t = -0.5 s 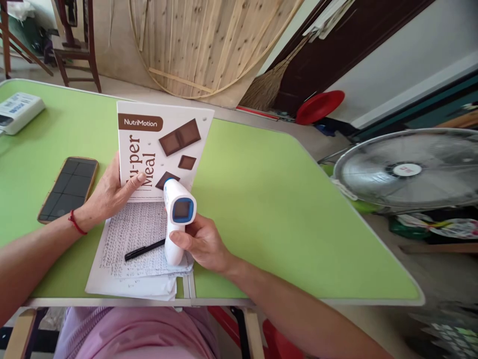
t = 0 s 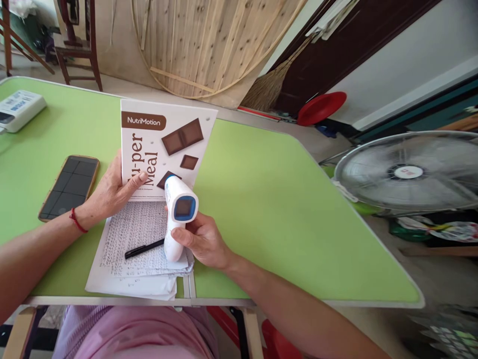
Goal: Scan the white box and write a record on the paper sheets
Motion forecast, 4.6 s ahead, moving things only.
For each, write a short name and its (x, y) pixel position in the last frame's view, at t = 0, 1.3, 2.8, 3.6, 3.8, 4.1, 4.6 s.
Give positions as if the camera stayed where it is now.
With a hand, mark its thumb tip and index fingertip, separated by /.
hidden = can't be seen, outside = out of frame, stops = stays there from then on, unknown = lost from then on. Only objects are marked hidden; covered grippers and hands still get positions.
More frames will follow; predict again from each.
white and blue handheld scanner: (179, 212) (179, 213) (204, 192) (216, 189) stops
black pen: (149, 247) (149, 247) (149, 247) (252, 186) (238, 203) (228, 207) (221, 208)
left hand: (148, 174)/(145, 169) (149, 175)/(147, 166) (130, 170)/(112, 134) (159, 232)/(168, 210) (160, 233)/(169, 212) (161, 231)/(172, 214) (161, 230)/(174, 213)
right hand: (170, 231)/(173, 228) (170, 232)/(171, 227) (214, 205)/(205, 184) (209, 210)/(211, 209) (199, 208)/(200, 207) (190, 206)/(192, 204) (186, 205)/(189, 208)

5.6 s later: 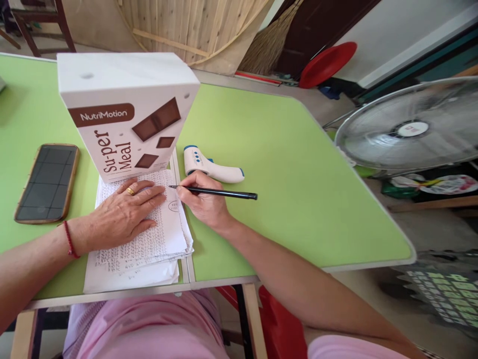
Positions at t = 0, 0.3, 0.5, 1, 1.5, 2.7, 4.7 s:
white NutriMotion box: (131, 131) (131, 131) (131, 131) (131, 131) (131, 131) (131, 131) (139, 141)
black pen: (214, 191) (216, 191) (216, 192) (216, 192) (219, 191) (217, 191) (142, 242)
left hand: (154, 219)/(166, 200) (154, 218)/(166, 200) (154, 218)/(166, 199) (155, 218)/(166, 199) (154, 219)/(166, 199) (154, 218)/(166, 200) (124, 164)/(117, 139)
right hand: (179, 188)/(183, 192) (180, 189)/(185, 194) (180, 189)/(184, 193) (180, 188)/(186, 193) (183, 187)/(189, 192) (182, 186)/(187, 192) (188, 205)/(184, 206)

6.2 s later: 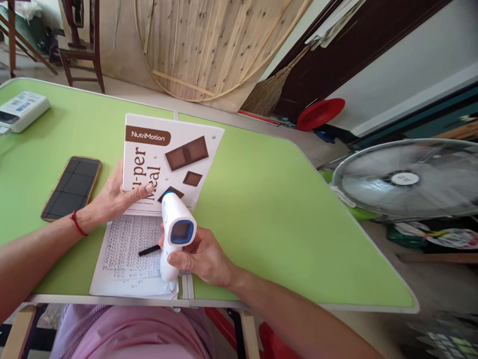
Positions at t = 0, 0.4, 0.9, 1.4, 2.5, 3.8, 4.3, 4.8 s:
white NutriMotion box: (167, 168) (167, 167) (167, 167) (167, 166) (165, 171) (168, 165) (166, 162) (158, 154)
white and blue handheld scanner: (176, 231) (177, 231) (177, 231) (177, 230) (209, 195) (204, 192) stops
black pen: (152, 249) (152, 249) (152, 249) (152, 249) (152, 249) (262, 216) (223, 213) (223, 240)
left hand: (156, 187)/(150, 173) (156, 186)/(149, 175) (155, 186)/(148, 176) (157, 187)/(150, 176) (153, 198)/(149, 167) (154, 207)/(163, 208) (156, 188)/(120, 131) unknown
right hand: (167, 260)/(168, 243) (167, 259)/(169, 243) (167, 259)/(169, 243) (166, 260)/(169, 241) (209, 203)/(202, 192) (207, 205)/(209, 205) (208, 207)/(207, 193) (194, 212)/(195, 213)

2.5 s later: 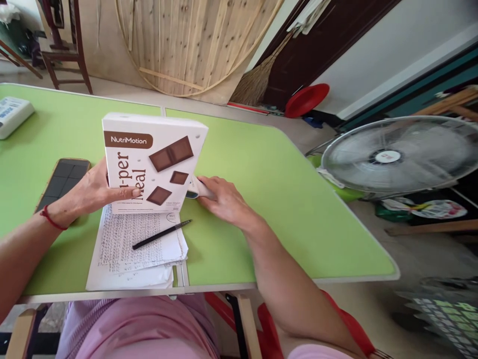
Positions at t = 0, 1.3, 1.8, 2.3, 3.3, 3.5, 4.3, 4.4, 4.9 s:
white NutriMotion box: (152, 168) (152, 161) (152, 159) (145, 152) stops
black pen: (161, 234) (243, 201) (212, 203) (210, 228) (211, 203) (209, 205) stops
left hand: (142, 194)/(137, 165) (143, 202)/(150, 202) (143, 184)/(102, 131) unknown
right hand: (200, 196)/(193, 186) (196, 197)/(197, 196) (199, 200)/(197, 186) (184, 205)/(184, 206) (180, 200)/(183, 204) (178, 201)/(181, 205) stops

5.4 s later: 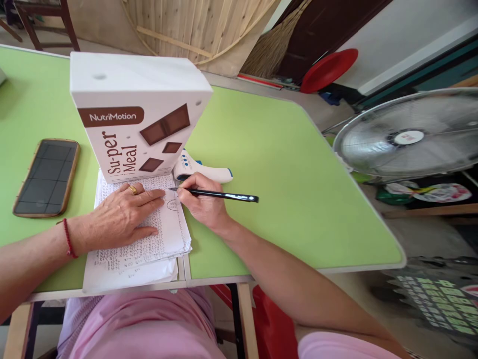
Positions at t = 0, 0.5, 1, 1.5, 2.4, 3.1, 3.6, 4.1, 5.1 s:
white NutriMotion box: (140, 131) (140, 131) (140, 131) (140, 131) (140, 131) (140, 131) (139, 133) (144, 138) (154, 146)
white and blue handheld scanner: (199, 170) (199, 170) (199, 170) (199, 170) (199, 170) (199, 170) (199, 170) (189, 170) (178, 216)
black pen: (215, 194) (216, 195) (218, 193) (219, 193) (217, 193) (221, 225) (156, 219) (143, 217) (143, 217)
left hand: (156, 227)/(163, 203) (156, 227)/(163, 203) (156, 226)/(163, 202) (156, 227)/(163, 203) (156, 227)/(163, 203) (153, 217)/(148, 214) (135, 161)/(94, 106) unknown
right hand: (180, 189)/(184, 195) (180, 191)/(186, 195) (183, 187)/(187, 193) (183, 189)/(188, 194) (181, 188)/(185, 193) (188, 193)/(182, 193) (177, 211)/(167, 207) (197, 180)/(194, 159) (169, 240)/(173, 229)

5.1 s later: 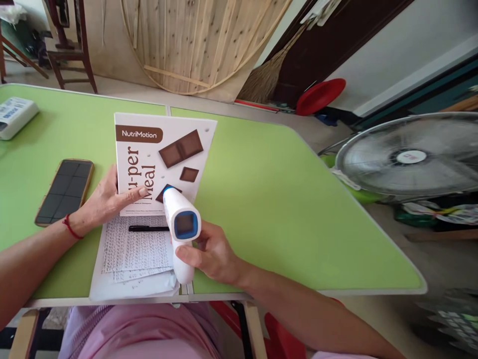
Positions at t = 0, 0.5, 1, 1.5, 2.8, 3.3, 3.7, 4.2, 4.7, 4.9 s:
white NutriMotion box: (161, 166) (161, 165) (161, 166) (161, 166) (155, 158) (150, 157) (146, 151) stops
white and blue handheld scanner: (181, 227) (177, 228) (179, 226) (180, 226) (191, 215) (195, 191) (196, 191) (205, 189) stops
black pen: (152, 228) (152, 228) (152, 228) (152, 228) (152, 228) (152, 228) (152, 228) (188, 197) (222, 209) (220, 208)
left hand: (148, 190)/(140, 174) (148, 191)/(142, 176) (147, 191)/(140, 173) (147, 191)/(140, 172) (146, 184)/(137, 166) (135, 175)/(124, 155) (119, 176)/(95, 153) (143, 207)/(147, 201) (157, 228)/(167, 219) (157, 229)/(167, 219)
right hand: (173, 250)/(177, 241) (167, 255)/(169, 242) (170, 253)/(169, 240) (171, 252)/(171, 241) (184, 237)/(185, 225) (202, 203)/(194, 184) (200, 201)/(193, 184) (187, 210)/(191, 214) (185, 207)/(187, 203) (185, 206)/(188, 208)

